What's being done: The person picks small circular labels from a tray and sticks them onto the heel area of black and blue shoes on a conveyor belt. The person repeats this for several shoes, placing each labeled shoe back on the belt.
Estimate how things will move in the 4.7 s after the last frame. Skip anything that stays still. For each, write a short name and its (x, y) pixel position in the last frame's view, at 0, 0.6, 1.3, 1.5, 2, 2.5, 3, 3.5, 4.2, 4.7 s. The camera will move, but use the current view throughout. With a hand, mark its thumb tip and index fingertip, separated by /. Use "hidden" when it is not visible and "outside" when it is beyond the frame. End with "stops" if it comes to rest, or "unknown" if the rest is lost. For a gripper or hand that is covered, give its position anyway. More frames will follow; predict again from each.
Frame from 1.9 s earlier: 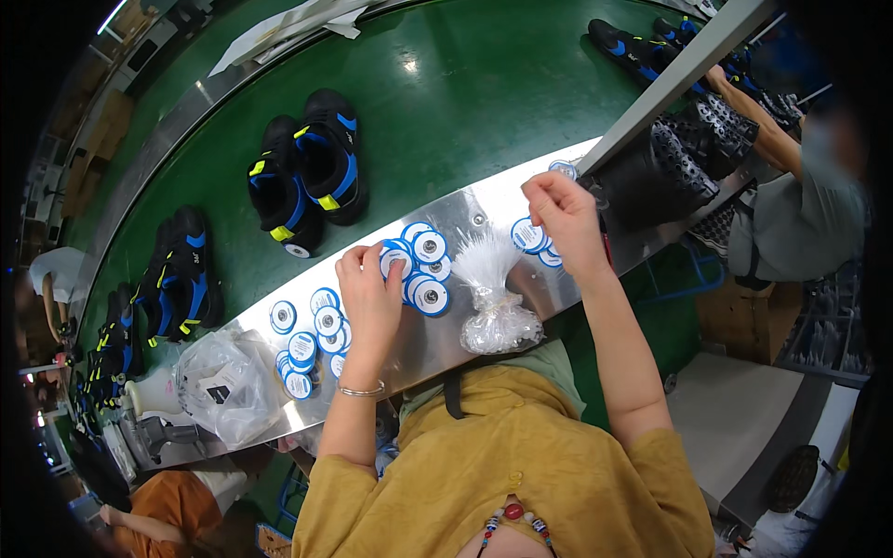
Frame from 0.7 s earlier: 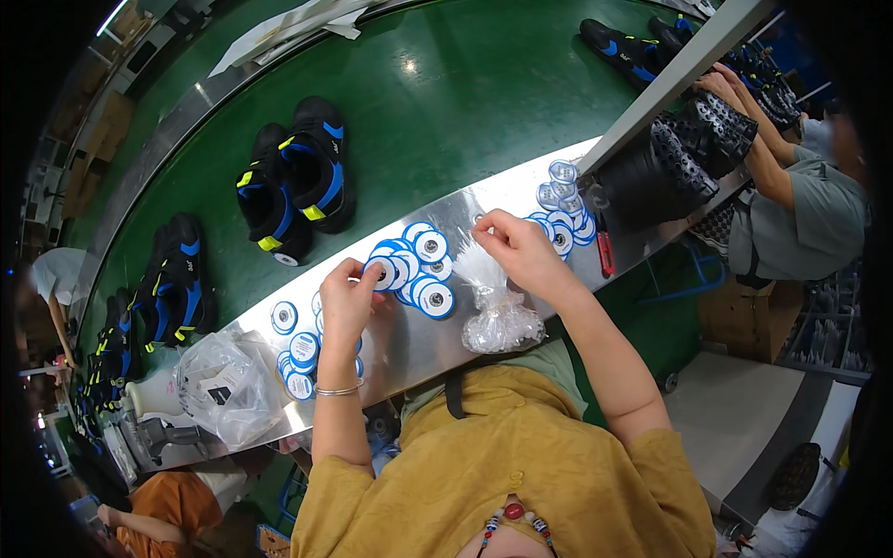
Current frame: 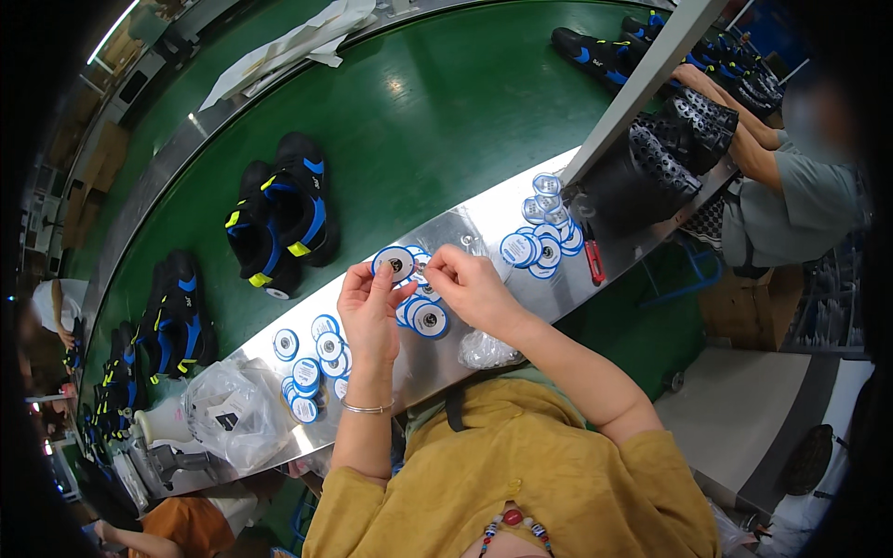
round blue and white tag: (393, 264) (426, 278) (438, 280) (444, 283) (529, 260) (507, 259) (528, 270) stops
thin clear plastic fastener: (421, 268) (432, 261) (438, 268) (448, 277) hidden hidden hidden hidden hidden hidden
left hand: (384, 264)/(382, 264) (415, 263)/(417, 263) (443, 282)/(439, 275) (438, 280)/(436, 270) (461, 304)/(450, 271) (435, 286)/(430, 264) (491, 315)/(490, 316) (459, 318)/(459, 325) (610, 462)/(652, 475) (590, 483)/(646, 495)
right hand: (428, 270)/(433, 273) (442, 265)/(440, 262) (452, 289)/(437, 269) (459, 282)/(453, 280) (529, 267)/(529, 270) (505, 276)/(504, 276) (528, 282)/(529, 282) stops

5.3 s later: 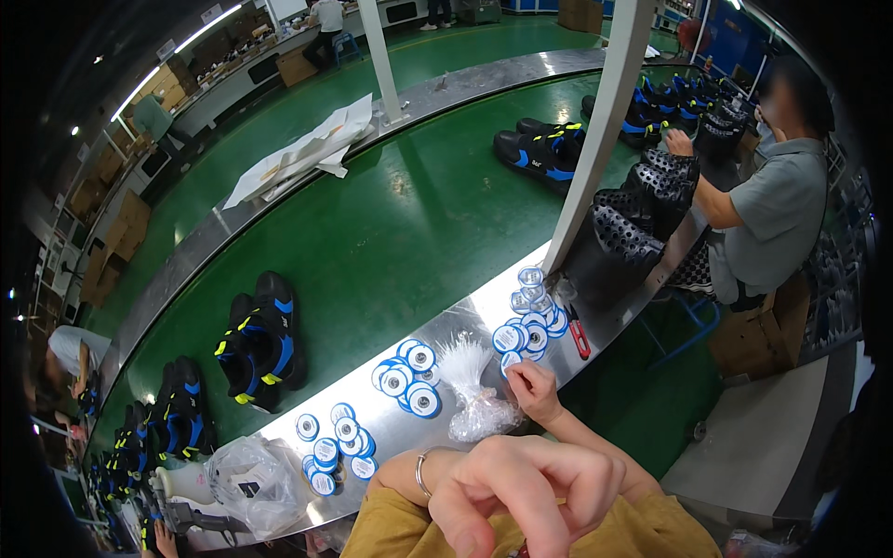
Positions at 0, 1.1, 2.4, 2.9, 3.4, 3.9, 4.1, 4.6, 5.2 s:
left hand: outside (454, 401)/(446, 422) (460, 413)/(454, 431) (461, 410)/(455, 428) unknown

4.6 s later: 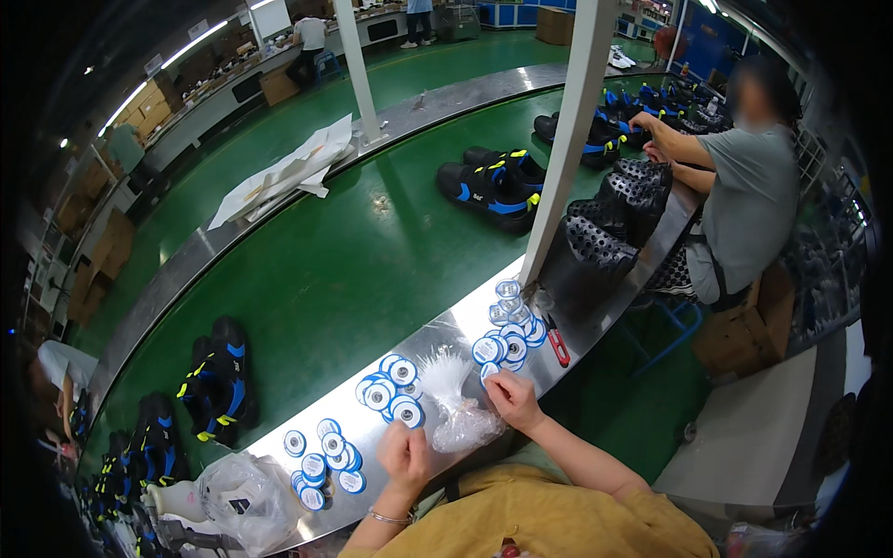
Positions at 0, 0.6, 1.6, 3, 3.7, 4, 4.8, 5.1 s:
left hand: (418, 427)/(416, 445) outside/(560, 557) outside outside outside unknown

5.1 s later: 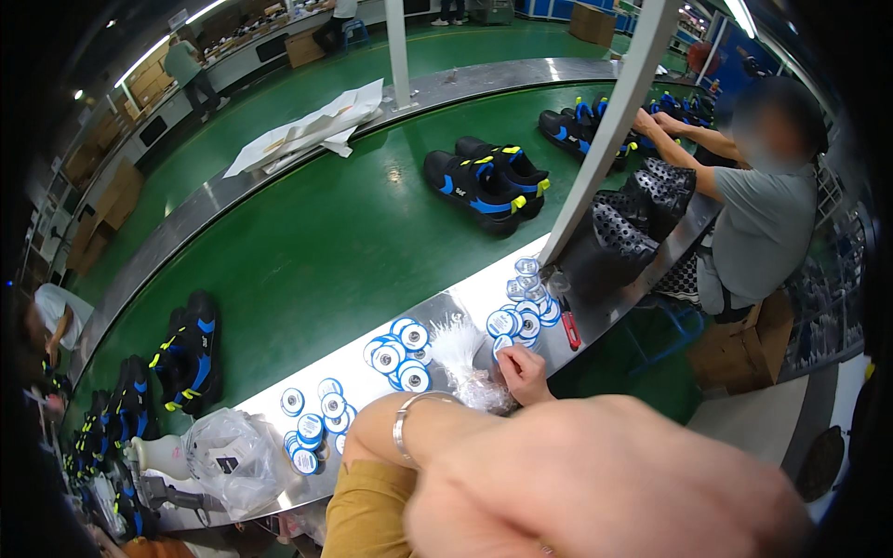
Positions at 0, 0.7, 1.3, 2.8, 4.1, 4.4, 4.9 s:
left hand: (610, 536)/(644, 553) (624, 543)/outside (618, 553)/outside unknown

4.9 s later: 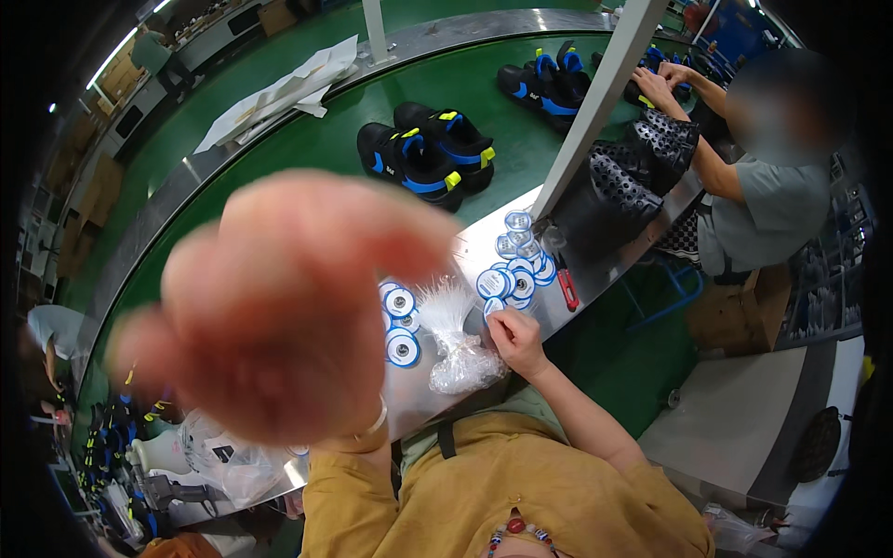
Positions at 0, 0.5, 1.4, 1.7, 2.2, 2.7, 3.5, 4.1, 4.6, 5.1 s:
round blue and white tag: (493, 308) (491, 309) (457, 190) (444, 198) (422, 213) (418, 215) (405, 227) (400, 235) (390, 240) (335, 280)
black and blue shoe: (407, 166) (393, 165) (389, 173) (387, 174) (382, 175) (374, 174) (357, 177) (361, 177) (354, 183) (318, 238)
thin clear plastic fastener: hidden hidden (440, 200) (431, 205) (410, 201) (416, 197) (383, 204) (379, 219) (381, 223) hidden
left hand: (163, 386)/(286, 317) (431, 182)/(427, 165) (420, 206)/(421, 207) (416, 208)/(418, 209) (390, 199)/(392, 200) (404, 200)/(406, 203) (385, 217)/(384, 188) (379, 223)/(369, 190) (377, 228)/(371, 204) (372, 287)/(372, 279)
right hand: (493, 321)/(493, 320) (491, 324)/(491, 322) (461, 201)/(458, 201) (450, 204)/(446, 203) (433, 190)/(428, 187) (420, 187)/(420, 189) (388, 204)/(389, 206) (383, 218)/(387, 219) (385, 221)/(389, 224) (432, 238)/(409, 216)

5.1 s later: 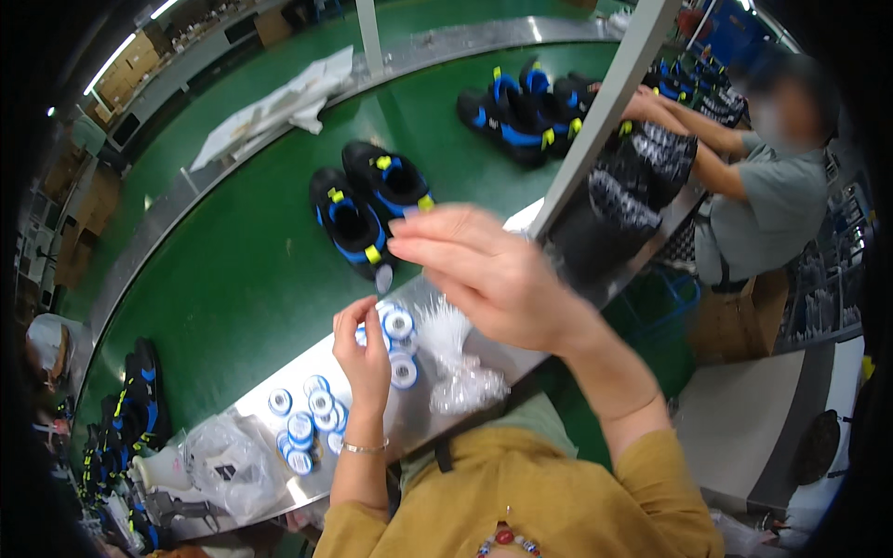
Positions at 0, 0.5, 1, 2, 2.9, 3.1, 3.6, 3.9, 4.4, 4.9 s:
thin clear plastic fastener: hidden hidden hidden hidden (419, 278) (436, 261) (441, 289) (430, 297) (414, 299) (409, 301)
left hand: (374, 310)/(374, 301) (393, 347)/(392, 332) (375, 355)/(376, 348) (435, 364)/(435, 350) (458, 370)/(448, 342) (446, 364)/(437, 341) (401, 323)/(385, 309) (396, 313)/(388, 299) (401, 307)/(396, 311) (403, 314)/(391, 314)
right hand: (437, 269)/(413, 247) (413, 475)/(345, 488) (469, 313)/(455, 307) (425, 312)/(435, 308) (428, 262)/(420, 260) (445, 256)/(436, 253) (449, 287)/(441, 287) (440, 298)/(434, 297) (417, 301)/(422, 304) (413, 297)/(417, 299)

